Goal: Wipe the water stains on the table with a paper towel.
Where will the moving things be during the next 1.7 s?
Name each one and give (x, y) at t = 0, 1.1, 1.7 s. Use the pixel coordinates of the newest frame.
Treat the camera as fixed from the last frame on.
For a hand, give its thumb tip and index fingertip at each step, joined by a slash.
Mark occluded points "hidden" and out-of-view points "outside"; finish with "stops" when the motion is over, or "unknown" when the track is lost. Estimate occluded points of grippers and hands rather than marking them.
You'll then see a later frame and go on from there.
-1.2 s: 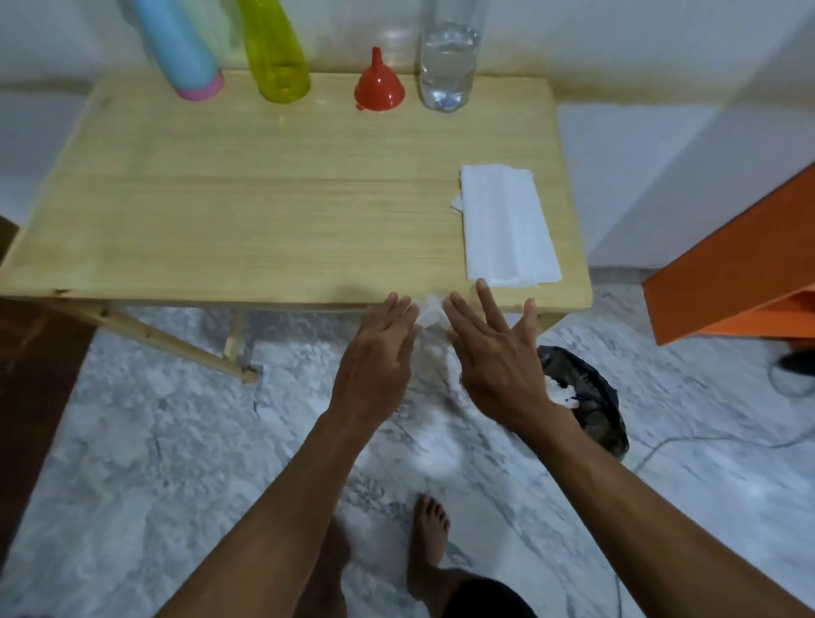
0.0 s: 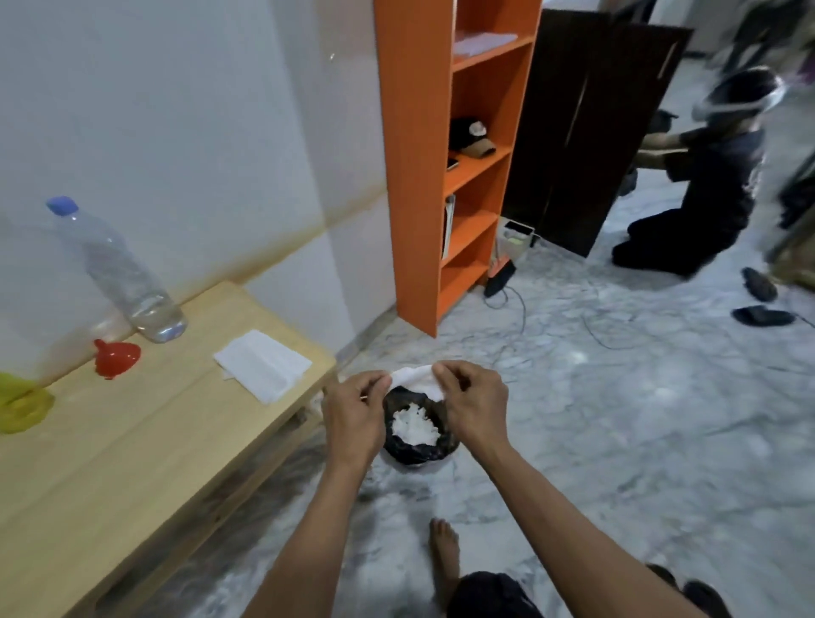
damp white paper towel: (413, 378) (427, 364) (424, 364)
left hand: (386, 376)/(391, 377) (413, 360)/(414, 364) (414, 355)/(409, 357)

